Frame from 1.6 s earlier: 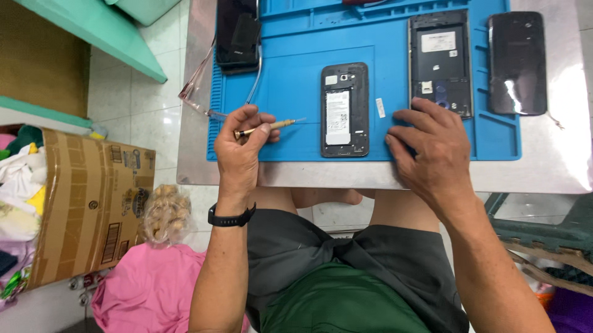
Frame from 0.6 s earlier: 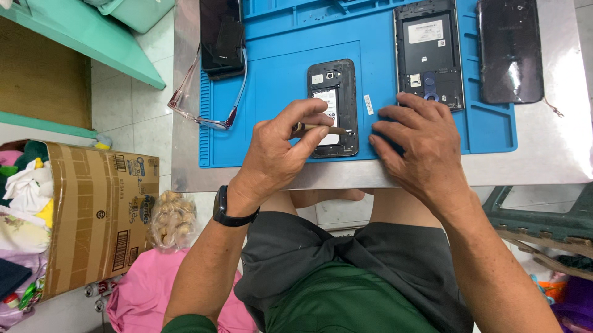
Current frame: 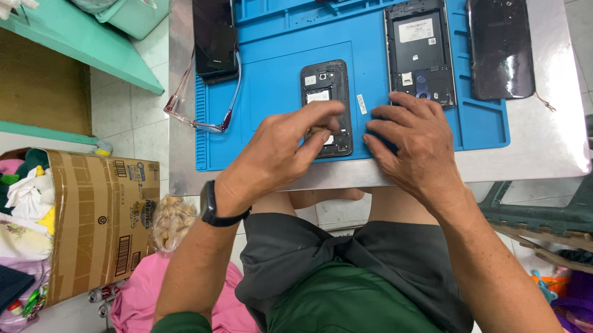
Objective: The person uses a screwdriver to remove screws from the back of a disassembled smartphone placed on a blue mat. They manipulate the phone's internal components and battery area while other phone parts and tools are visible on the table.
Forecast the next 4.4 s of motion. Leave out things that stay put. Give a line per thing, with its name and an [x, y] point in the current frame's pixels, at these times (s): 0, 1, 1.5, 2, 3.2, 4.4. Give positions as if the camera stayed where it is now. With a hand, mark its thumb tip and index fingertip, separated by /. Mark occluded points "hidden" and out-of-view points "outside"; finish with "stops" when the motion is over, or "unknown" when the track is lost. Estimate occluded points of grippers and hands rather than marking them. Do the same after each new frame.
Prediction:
small gold precision screwdriver: [320, 130] hidden hidden hidden hidden [253, 69]
left hand: [324, 130]/[346, 107] [356, 118]/[354, 90] [362, 114]/[353, 97] [351, 115]/[373, 94] [349, 110]/[360, 76] [254, 59]/[239, 24]
right hand: [366, 134]/[369, 129] [367, 134]/[371, 129] [368, 131]/[371, 130] [368, 132]/[372, 129] [368, 132]/[369, 127] [340, 90]/[338, 86]

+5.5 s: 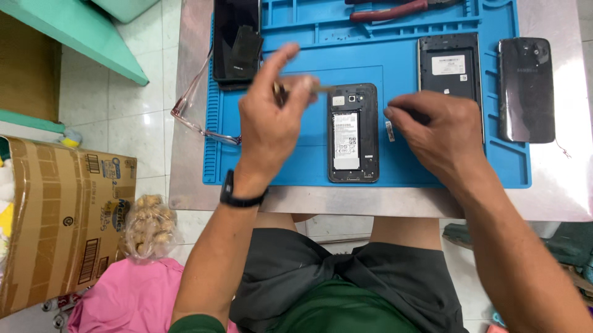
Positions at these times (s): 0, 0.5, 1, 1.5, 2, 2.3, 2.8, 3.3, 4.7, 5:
small gold precision screwdriver: [306, 90] [322, 20] outside [306, 171] [344, 173] [348, 172] [353, 172] hidden hidden hidden
left hand: [309, 81]/[294, 46] [322, 8]/outside outside [314, 168]/[304, 130] [358, 173]/[360, 141] [361, 172]/[366, 139] [366, 172]/[375, 140] [386, 169]/[394, 158] [377, 171]/[408, 135] [380, 170]/[411, 141]
right hand: [390, 107]/[390, 106] [344, 28]/[338, 20] [348, 13]/[343, 11] [412, 122]/[406, 118] [418, 151]/[411, 145] stops

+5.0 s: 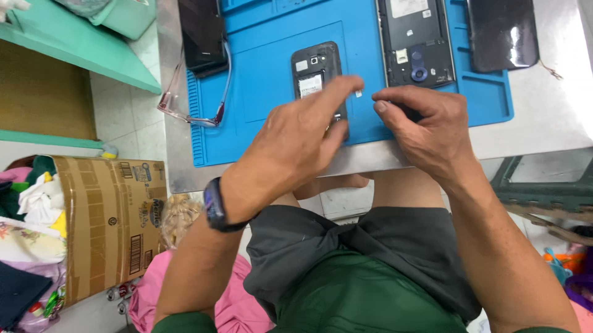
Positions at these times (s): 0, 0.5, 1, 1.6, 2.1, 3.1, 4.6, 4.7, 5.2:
left hand: [338, 124]/[360, 87] [350, 115]/[345, 93] [326, 128]/[352, 85] [331, 127]/[333, 79] [329, 122]/[333, 83] [326, 117]/[324, 100] [326, 116]/[325, 97] stops
right hand: [378, 101]/[374, 99] [363, 108]/[387, 138] [359, 113]/[391, 142] [364, 102]/[365, 112] [364, 109]/[363, 95] [350, 127]/[348, 117] [349, 129]/[351, 118] [348, 130]/[352, 118] [342, 129]/[343, 120]

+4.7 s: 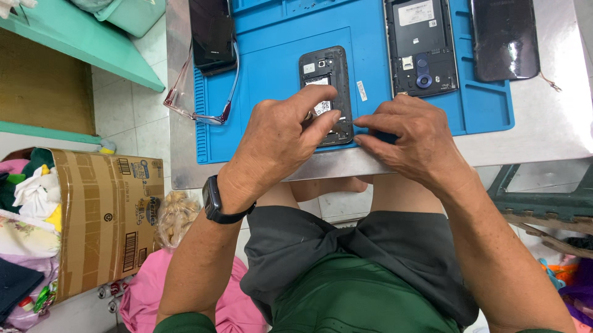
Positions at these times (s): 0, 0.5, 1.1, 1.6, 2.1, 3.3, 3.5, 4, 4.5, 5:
small gold precision screwdriver: [315, 117] [317, 115] [268, 112] [239, 136] [231, 132] [320, 134] [320, 136] hidden hidden hidden
left hand: [335, 117]/[334, 99] [335, 114]/[335, 95] [269, 102]/[264, 82] [231, 131]/[230, 120] [228, 133]/[225, 121] [316, 139]/[314, 131] [316, 139]/[314, 134] [317, 139]/[331, 145] [345, 118]/[338, 120] [346, 114]/[337, 84]
right hand: [354, 132]/[358, 121] [348, 132]/[350, 123] [344, 83]/[347, 83] outside outside [370, 111]/[380, 120] stops

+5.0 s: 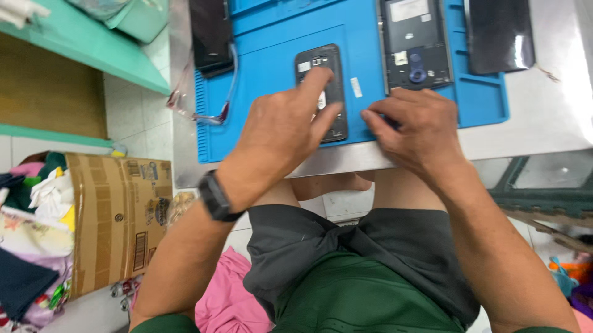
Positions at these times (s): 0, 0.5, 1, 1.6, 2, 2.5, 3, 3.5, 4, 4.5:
left hand: [336, 109]/[326, 80] [327, 125]/[324, 108] [328, 112]/[318, 80] [330, 117]/[322, 90] [326, 123]/[328, 78] [327, 121]/[327, 92] [332, 113]/[325, 77] [321, 112]/[317, 80] stops
right hand: [364, 108]/[371, 114] [362, 105]/[388, 125] [363, 98]/[367, 108] [360, 103]/[385, 126] [364, 103]/[378, 117] stops

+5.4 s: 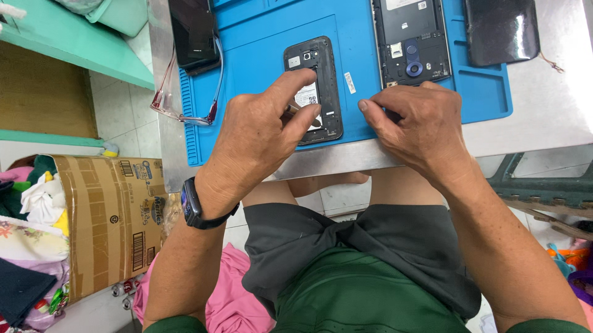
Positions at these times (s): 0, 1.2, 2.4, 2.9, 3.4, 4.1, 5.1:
small gold precision screwdriver: [297, 110] [240, 3] hidden [203, 69] [274, 131] [278, 128] [282, 130]
left hand: [315, 110]/[311, 79] outside unknown
right hand: [367, 98]/[377, 115] [356, 61]/[353, 41] outside outside [368, 94]/[362, 81] [365, 96]/[362, 80] [364, 96]/[363, 81]

